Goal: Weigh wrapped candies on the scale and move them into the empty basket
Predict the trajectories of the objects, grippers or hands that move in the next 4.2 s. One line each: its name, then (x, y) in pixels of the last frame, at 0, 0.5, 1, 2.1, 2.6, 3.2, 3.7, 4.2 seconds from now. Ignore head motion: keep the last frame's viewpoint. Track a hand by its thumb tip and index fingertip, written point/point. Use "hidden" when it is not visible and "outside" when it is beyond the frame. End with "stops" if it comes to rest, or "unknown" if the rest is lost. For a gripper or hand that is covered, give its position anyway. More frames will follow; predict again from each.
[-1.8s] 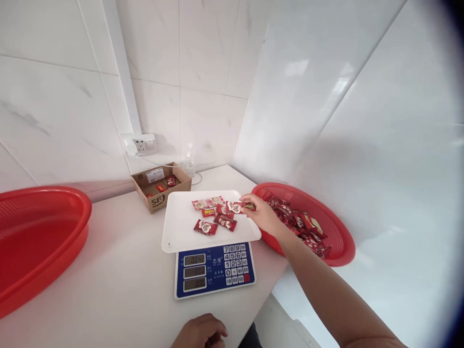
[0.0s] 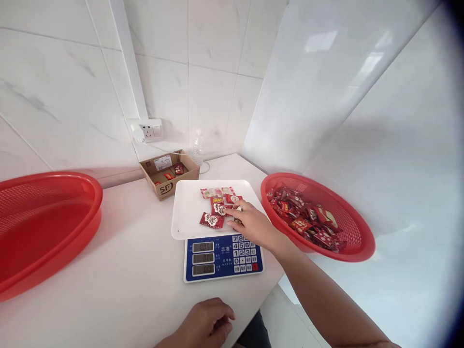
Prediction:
red plastic basket: (42, 227) (42, 227) (42, 227) (42, 227) (58, 233) (76, 241) stops
right hand: (230, 221)/(223, 211) (216, 236)/(210, 226) (245, 224)/(239, 214) (283, 219)/(281, 221) stops

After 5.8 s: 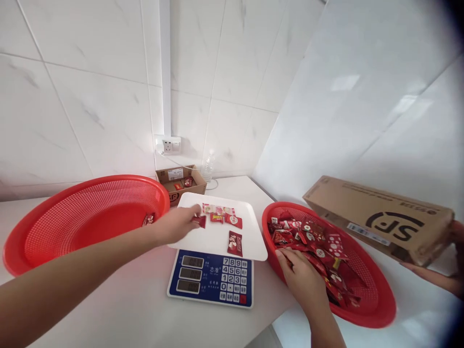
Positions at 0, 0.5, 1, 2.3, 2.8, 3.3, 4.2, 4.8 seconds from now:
small red and yellow candy: (218, 218) (218, 218) (218, 218) (219, 218) (148, 222) (141, 226) stops
dark red candy with white heart: (199, 220) (173, 224) (121, 233) stops
maroon wrapped candy: (235, 244) (235, 244) (235, 241) (131, 235) (131, 235) (131, 235) hidden hidden
left hand: (196, 222)/(197, 220) (188, 222)/(197, 220) (226, 240)/(239, 240) (208, 227)/(218, 226) (151, 212)/(154, 213) (237, 223)/(235, 219) unknown

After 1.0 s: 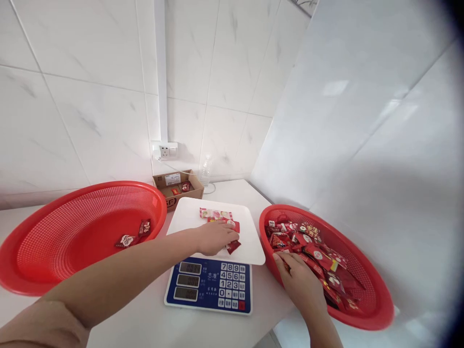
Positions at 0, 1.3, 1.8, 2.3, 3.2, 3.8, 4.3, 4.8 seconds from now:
long pink candy packet: (216, 214) (216, 214) (216, 214) (216, 214) (216, 214) (220, 215) (195, 226) (147, 231)
small red and yellow candy: (215, 220) (216, 223) (144, 228) (137, 232) (137, 232) (137, 232) hidden hidden
maroon wrapped candy: (233, 246) (127, 243) (127, 243) (127, 243) hidden hidden hidden hidden
left hand: (223, 245)/(237, 245) (205, 232)/(215, 230) (147, 218)/(151, 219) (234, 227)/(232, 224) unknown

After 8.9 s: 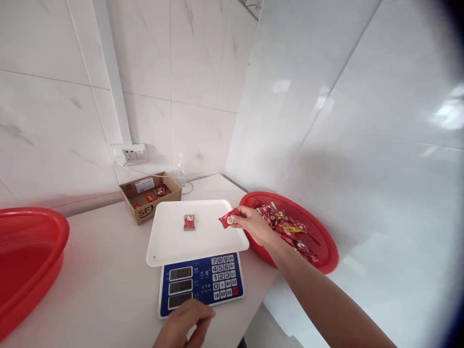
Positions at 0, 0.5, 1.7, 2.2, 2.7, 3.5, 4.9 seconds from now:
red candy with round emblem: (228, 219) (203, 230) (202, 216) stops
large orange-red candy packet: hidden hidden hidden hidden (283, 219) (222, 234) (217, 218)
left hand: (209, 319)/(216, 322) (192, 244)/(195, 229) unknown
right hand: (229, 217)/(230, 217) (202, 222)/(201, 223) (279, 215)/(278, 204) (280, 219)/(276, 212) (289, 219)/(280, 215) (226, 222)/(221, 208) (260, 228)/(254, 219)

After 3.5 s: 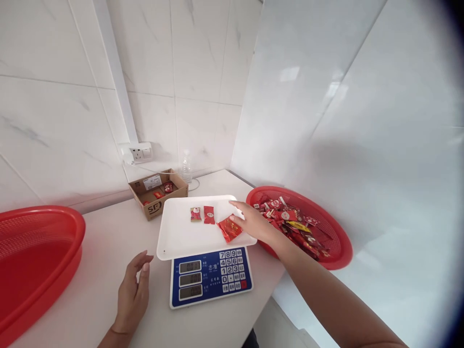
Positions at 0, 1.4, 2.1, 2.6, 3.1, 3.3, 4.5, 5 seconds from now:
large orange-red candy packet: (230, 228) (224, 213) stops
red candy packet with white label: hidden hidden (250, 212) (196, 234) stops
small red candy with white print: hidden hidden hidden hidden hidden hidden (278, 218) (220, 233)
right hand: (233, 217)/(228, 203) (268, 223)/(262, 213) (256, 214)/(254, 213) (202, 241)/(195, 243) (244, 216)/(236, 209) (286, 225)/(281, 216) (282, 214)/(282, 223) (227, 229)/(222, 229)

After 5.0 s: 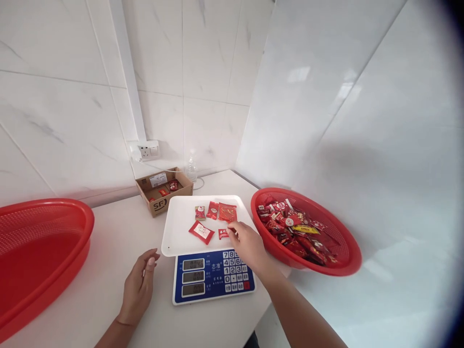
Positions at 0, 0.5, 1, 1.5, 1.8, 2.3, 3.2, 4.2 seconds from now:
small red candy with white print: (224, 233) (220, 228) (214, 225) stops
right hand: (231, 229)/(226, 229) (225, 229)/(219, 229) (244, 226)/(237, 221) (293, 239)/(291, 232) (285, 240)/(284, 232) (287, 237)/(285, 234) (297, 224)/(296, 225) (299, 223)/(299, 221)

